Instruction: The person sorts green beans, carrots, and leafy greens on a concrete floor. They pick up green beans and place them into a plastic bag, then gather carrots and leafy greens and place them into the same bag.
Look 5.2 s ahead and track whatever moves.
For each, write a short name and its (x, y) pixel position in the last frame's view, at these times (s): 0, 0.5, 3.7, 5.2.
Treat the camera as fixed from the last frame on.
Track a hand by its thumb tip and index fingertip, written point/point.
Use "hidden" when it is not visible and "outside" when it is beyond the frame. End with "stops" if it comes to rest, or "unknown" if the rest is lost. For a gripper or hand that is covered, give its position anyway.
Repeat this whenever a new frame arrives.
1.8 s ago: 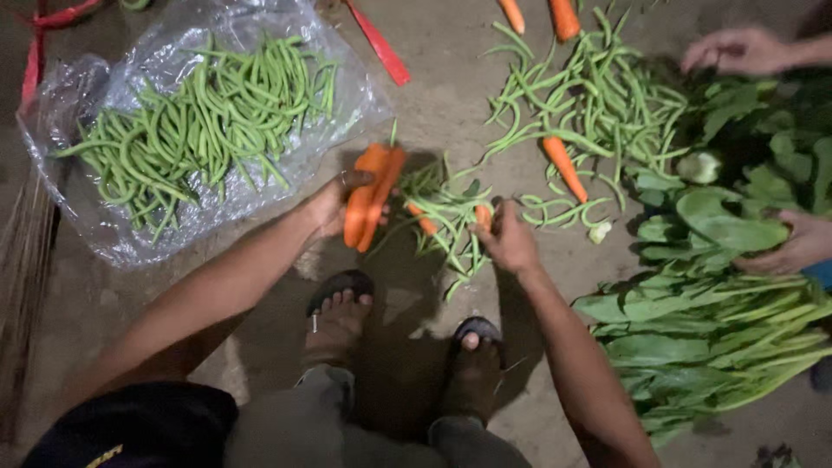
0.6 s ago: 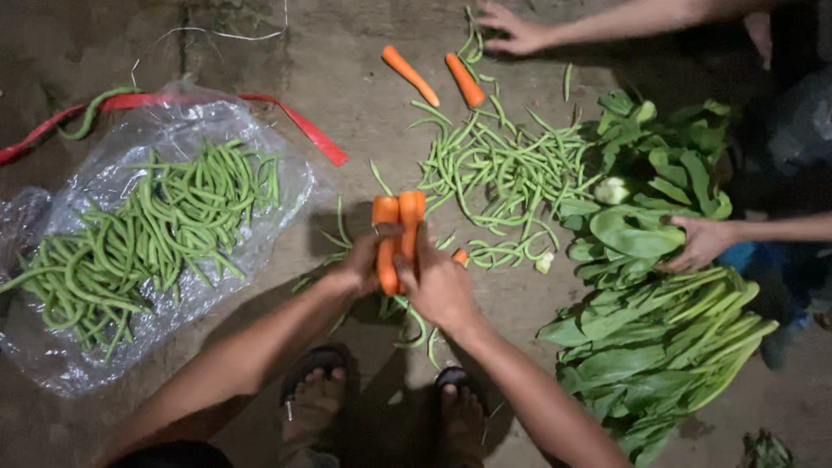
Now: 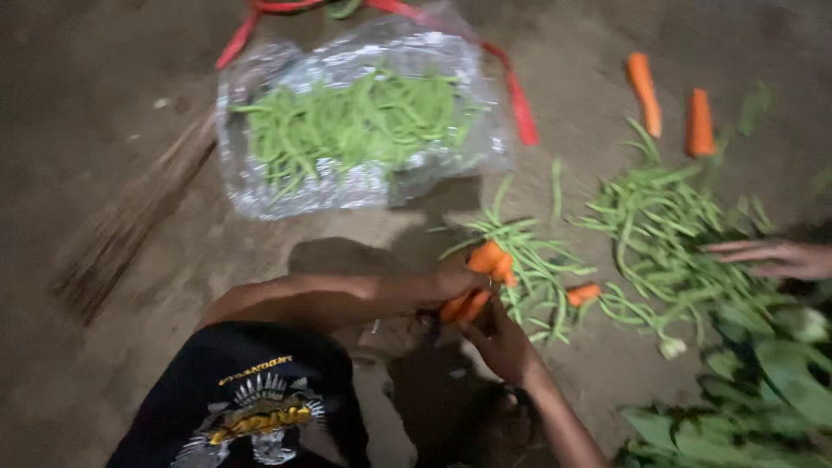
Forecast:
bunch of carrots: (477, 282) (464, 295) (460, 323) (460, 323)
long thin carrot: (645, 94) (645, 94) (633, 244) (478, 396)
thick tapered carrot: (701, 124) (701, 124) (613, 210) (517, 381)
left hand: (492, 281)/(493, 255) (465, 304)/(476, 270) (460, 268)/(477, 251) (501, 315)/(500, 310)
right hand: (465, 324)/(482, 296) (473, 287)/(481, 269) (608, 259)/(630, 233) (586, 291)/(607, 291)

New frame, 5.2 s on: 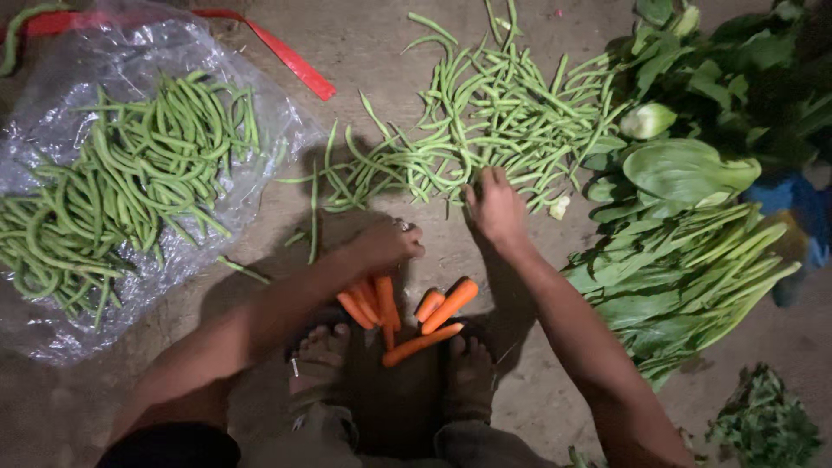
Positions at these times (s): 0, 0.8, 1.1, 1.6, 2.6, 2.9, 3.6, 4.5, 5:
handful of green beans: hidden (469, 160) (506, 140) (518, 149) (387, 108) (342, 156) (277, 178) (321, 228) (349, 161)
left hand: (409, 256)/(406, 252) (378, 152)/(356, 150) (351, 168)/(345, 159) (406, 180)/(414, 177) (380, 118)/(400, 126) (347, 155)/(357, 161) (283, 200)/(290, 194) (316, 238)/(315, 205) (351, 170)/(343, 141)
right hand: (465, 188)/(482, 177) (470, 168)/(482, 158) (493, 148)/(495, 129) (494, 157)/(496, 159) (421, 89)/(412, 79) (382, 172)/(362, 164) (340, 199)/(349, 182) (438, 210)/(440, 208) (497, 121)/(504, 114)

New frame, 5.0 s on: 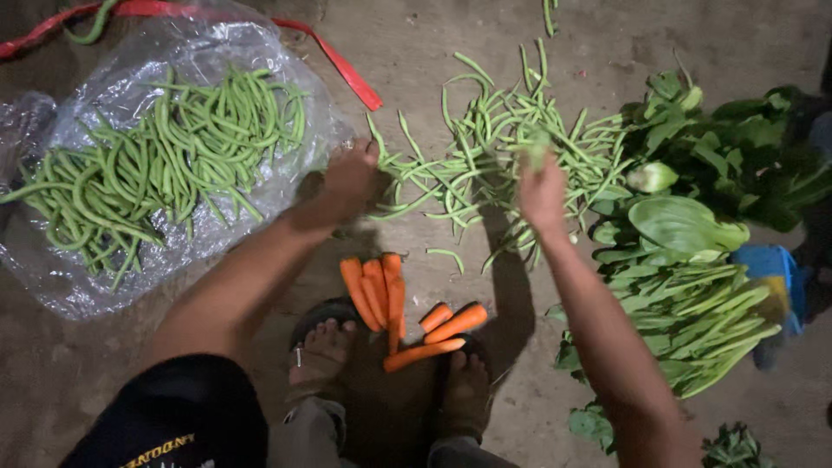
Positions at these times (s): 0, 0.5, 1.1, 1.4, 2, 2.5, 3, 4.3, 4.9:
handful of green beans: (377, 169) (365, 179) (367, 166) (377, 145) (388, 160) (427, 199) (389, 199) (334, 243) (27, 194)
left hand: (377, 177)/(375, 150) (359, 178)/(361, 165) (377, 180)/(363, 165) (401, 157)/(399, 155) (401, 173)/(388, 178) (419, 202)/(415, 193) (403, 174)/(412, 179) (329, 213)/(341, 219) (76, 193)/(45, 217)
right hand: (520, 153)/(526, 149) (479, 160)/(481, 151) (465, 202)/(459, 179) (502, 177)/(507, 164) (466, 209)/(470, 193) (461, 254)/(458, 230) (486, 200)/(494, 183) (331, 246)/(319, 254) (397, 217)/(388, 215)

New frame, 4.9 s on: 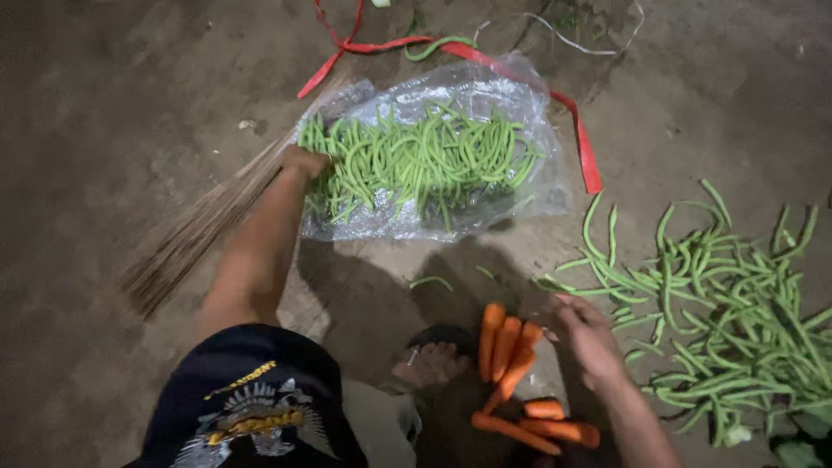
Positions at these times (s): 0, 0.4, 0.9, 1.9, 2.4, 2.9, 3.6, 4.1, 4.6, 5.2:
handful of green beans: (316, 146) (318, 164) stops
handful of green beans: hidden hidden hidden hidden (653, 356) (558, 313) (559, 283) (628, 300) (579, 281) (575, 288)
left hand: (339, 158)/(312, 163) (349, 165)/(327, 145) (423, 148)/(406, 102) (582, 328)/(596, 318) (660, 378)/(667, 358) (594, 297)/(598, 309) (592, 282)/(592, 281) (641, 318)/(634, 311) (600, 298)/(610, 294) (605, 286)/(606, 297)
right hand: (561, 305)/(550, 297) (566, 371)/(553, 366) (752, 369)/(775, 364) (699, 399)/(708, 388) (702, 351)/(686, 347) (605, 383)/(610, 381) (632, 335)/(632, 356) (742, 370)/(739, 370) (722, 381)/(736, 381) (660, 351)/(669, 350)

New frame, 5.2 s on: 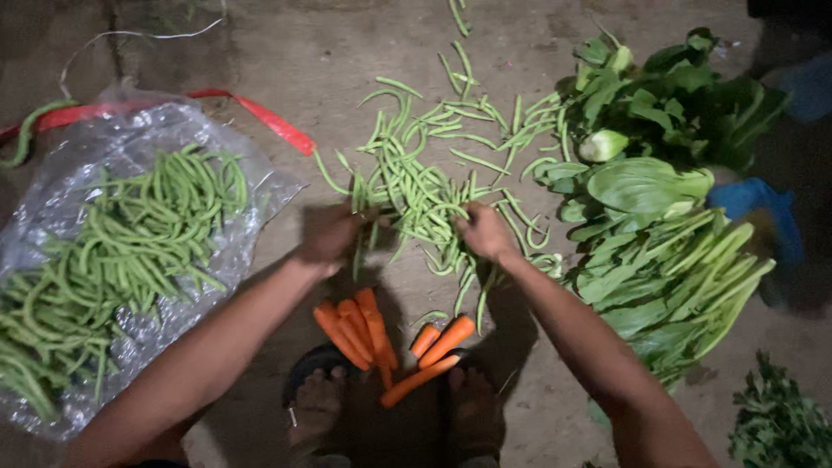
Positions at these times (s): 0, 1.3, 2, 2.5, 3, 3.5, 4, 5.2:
handful of green beans: (364, 227) (178, 238) (141, 238) (141, 238) hidden hidden hidden hidden
handful of green beans: hidden hidden hidden hidden hidden (409, 281) (376, 273) (398, 259)
left hand: (374, 210)/(384, 216) (147, 196)/(161, 198) (166, 258)/(101, 235) (167, 251)/(133, 223) (404, 269)/(408, 252) (408, 301)/(420, 301) (378, 279)/(392, 282) (404, 286)/(403, 275)
right hand: (452, 218)/(459, 211) (436, 224)/(433, 221) (465, 217)/(458, 214) (598, 240)/(619, 217) (454, 263)/(471, 224) (425, 325)/(425, 320) (516, 246)/(515, 232) (542, 263)/(544, 251)

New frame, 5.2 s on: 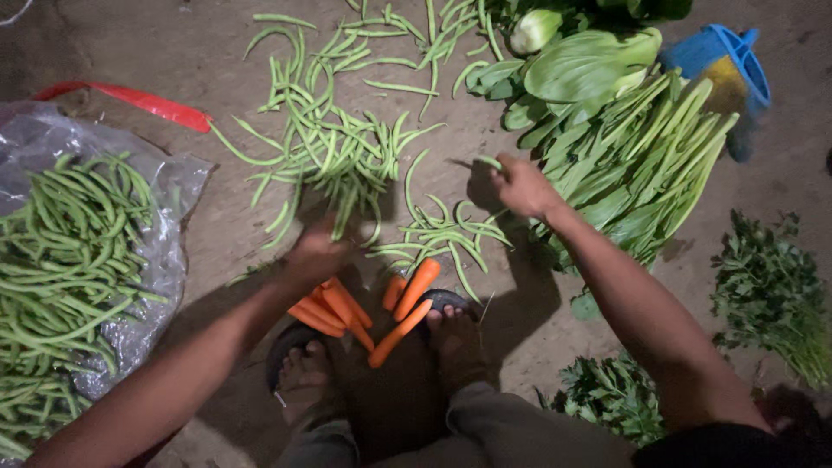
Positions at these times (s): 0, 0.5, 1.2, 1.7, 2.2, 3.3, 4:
handful of green beans: (345, 214) (385, 237) (356, 209) (391, 180) (379, 179) (379, 233) (405, 202)
small bunch of green beans: (490, 164) (476, 176) (486, 199) (515, 202) (498, 206) (463, 263) (449, 207)
left hand: (358, 241)/(356, 230) (393, 255)/(403, 240) (372, 225)/(366, 216) (419, 189)/(400, 180) (392, 202)/(383, 205) (388, 256)/(385, 234) (411, 208)/(411, 219)
right hand: (494, 178)/(495, 165) (488, 181)/(489, 170) (492, 210)/(484, 194) (498, 198)/(501, 206) (491, 221)/(496, 205) (475, 276)/(467, 254) (448, 205)/(441, 198)

